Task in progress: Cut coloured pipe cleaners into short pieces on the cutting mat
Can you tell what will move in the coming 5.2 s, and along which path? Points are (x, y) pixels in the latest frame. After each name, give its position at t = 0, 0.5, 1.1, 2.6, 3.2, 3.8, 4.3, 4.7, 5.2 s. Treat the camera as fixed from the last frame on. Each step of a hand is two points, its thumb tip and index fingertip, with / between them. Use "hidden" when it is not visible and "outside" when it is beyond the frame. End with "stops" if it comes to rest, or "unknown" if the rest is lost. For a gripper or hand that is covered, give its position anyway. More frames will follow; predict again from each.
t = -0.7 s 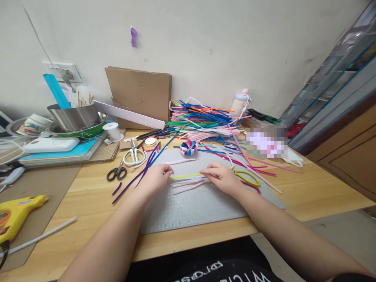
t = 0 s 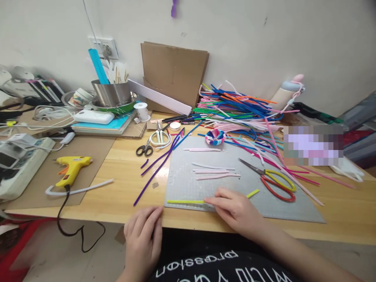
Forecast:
long yellow pipe cleaner: (203, 202) (203, 203) (209, 205) (208, 206) (205, 205) (220, 217) (276, 173) (270, 197) (246, 197)
red and yellow handled scissors: (269, 178) (269, 178) (269, 178) (269, 178) (269, 178) (269, 178) (269, 178) (260, 173) (297, 190)
left hand: (156, 221)/(163, 210) (164, 220)/(169, 204) (165, 218)/(168, 202) (164, 217)/(168, 202) (165, 217)/(168, 202) (203, 209)/(208, 189) (281, 173)/(273, 184) (247, 154)/(247, 162) (249, 155)/(247, 161)
right hand: (217, 204)/(204, 202) (217, 206)/(205, 204) (218, 206)/(211, 209) (220, 208)/(217, 213) (215, 207)/(217, 211) (224, 216)/(226, 219) (278, 168)/(268, 166) (270, 179)/(266, 174) (307, 170)/(288, 193)

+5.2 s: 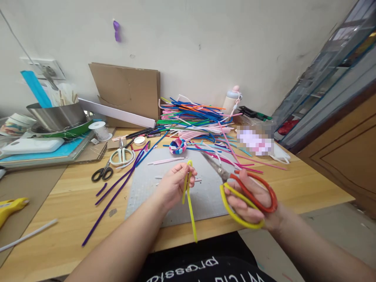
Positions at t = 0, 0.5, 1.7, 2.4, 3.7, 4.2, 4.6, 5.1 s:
long yellow pipe cleaner: (191, 208) (188, 203) (189, 205) (182, 192) (202, 192) (175, 212) (163, 228) (148, 224)
short yellow pipe cleaner piece: hidden hidden (184, 187) (179, 178) (177, 188) stops
red and yellow handled scissors: (236, 188) (225, 202) (224, 170) (221, 174) stops
left hand: (191, 166)/(192, 171) (191, 166)/(192, 175) (192, 167)/(192, 171) (179, 160)/(179, 161) (184, 210)/(185, 217) (148, 228)/(153, 226) (144, 229)/(149, 227) (123, 233)/(126, 222)
right hand: (235, 171)/(226, 194) (236, 184)/(217, 220) (214, 172)/(222, 177) (192, 190)/(191, 195) (191, 198)/(192, 199) (186, 205)/(188, 205) (174, 224)/(163, 221) (160, 223)/(148, 226)

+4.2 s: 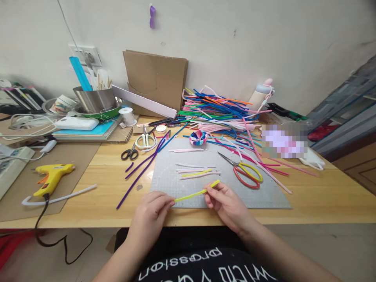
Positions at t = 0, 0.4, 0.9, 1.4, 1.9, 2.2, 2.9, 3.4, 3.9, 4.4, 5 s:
long yellow pipe cleaner: (196, 194) (185, 206) (172, 201) (168, 203) (168, 203) (168, 203) (182, 203) (183, 203) (182, 203) (181, 203) (216, 193)
left hand: (171, 203)/(176, 203) (167, 203)/(171, 203) (150, 203)/(153, 195) (144, 220)/(150, 211) (143, 220)/(149, 209) (150, 218)/(153, 203) (149, 217)/(153, 201) (149, 216)/(152, 201) (149, 216)/(152, 202) (149, 217)/(153, 202) (218, 193)/(220, 195)
right hand: (208, 189)/(209, 190) (194, 204)/(184, 200) (180, 201)/(170, 202) (177, 206)/(167, 207) (177, 206)/(167, 206) (176, 205)/(167, 206) (207, 201)/(202, 206) (210, 202)/(207, 207) (211, 203)/(211, 210) (206, 208)/(207, 211) (225, 193)/(225, 194)

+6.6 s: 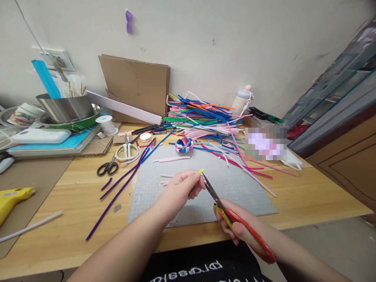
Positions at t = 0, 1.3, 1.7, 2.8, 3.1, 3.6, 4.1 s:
long yellow pipe cleaner: (200, 173) (195, 187) (180, 182) (182, 169) (183, 163) (186, 166) (188, 161)
short yellow pipe cleaner piece: (184, 186) (184, 186) (184, 186) (184, 186) (187, 184) (190, 180) (188, 177)
red and yellow handled scissors: (227, 215) (243, 195) (244, 173) (211, 151) stops
left hand: (201, 174)/(205, 190) (227, 169)/(226, 175) (215, 159)/(212, 164) (164, 172)/(168, 169) (175, 182)/(175, 184) (175, 180)/(176, 183) (174, 177)/(174, 179)
right hand: (234, 226)/(221, 223) (238, 182)/(233, 202) (232, 168)/(239, 180) (195, 171)/(195, 173) (198, 166)/(199, 168) (200, 166)/(199, 170) (201, 163)/(201, 167)

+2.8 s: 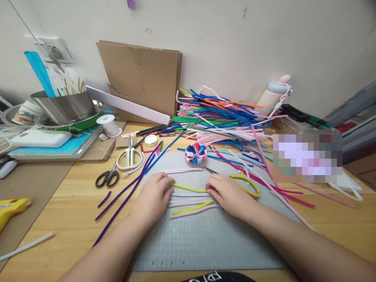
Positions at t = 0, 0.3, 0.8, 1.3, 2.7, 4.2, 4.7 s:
long yellow pipe cleaner: (193, 190) (194, 183) (198, 184) (201, 178) (196, 195) (194, 215) (195, 220)
short yellow pipe cleaner piece: (193, 208) (199, 206) (202, 202) (199, 198) (199, 205) (189, 193) (189, 193)
long pink pipe cleaner piece: (195, 211) (195, 211) (195, 211) (195, 211) (195, 211) (198, 223) (198, 228)
long white pipe cleaner piece: (190, 204) (190, 204) (194, 203) (198, 202) hidden (194, 220) (194, 224)
short pink pipe cleaner piece: (188, 201) (188, 201) hidden hidden (198, 201) (186, 191) (186, 191)
left hand: (171, 188)/(175, 184) (183, 205)/(184, 208) (183, 204)/(184, 207) (183, 198)/(182, 201) (183, 198)/(184, 200) (169, 232)/(168, 208) (175, 235)/(172, 209)
right hand: (209, 189)/(209, 192) (214, 184)/(214, 188) (215, 183)/(214, 188) (217, 180)/(217, 185) (210, 196)/(211, 200) (226, 229)/(226, 211) (221, 226)/(221, 212)

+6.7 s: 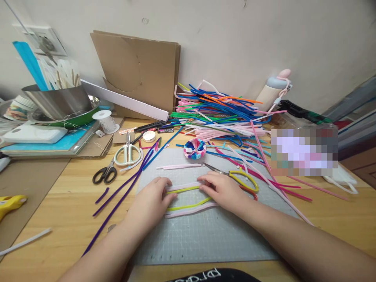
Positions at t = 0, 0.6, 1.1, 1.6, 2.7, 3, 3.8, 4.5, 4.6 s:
orange pipe cleaner: hidden (231, 96) (231, 96) (231, 96) (231, 96) (231, 96) (225, 100) (234, 79) (205, 173)
left hand: (173, 192)/(171, 188) (162, 176)/(163, 174) (154, 173)/(159, 165) (167, 182)/(177, 174) (160, 172)/(161, 172) (161, 173)/(162, 173) (160, 175)/(163, 175) (161, 174)/(163, 173) (159, 171)/(163, 172)
right hand: (202, 186)/(196, 181) (220, 162)/(217, 164) (222, 162)/(221, 164) (212, 179)/(204, 175) (258, 114)/(255, 106) (256, 105)/(252, 98) (215, 102)/(214, 102) (249, 82)/(244, 80) (217, 174)/(215, 182)

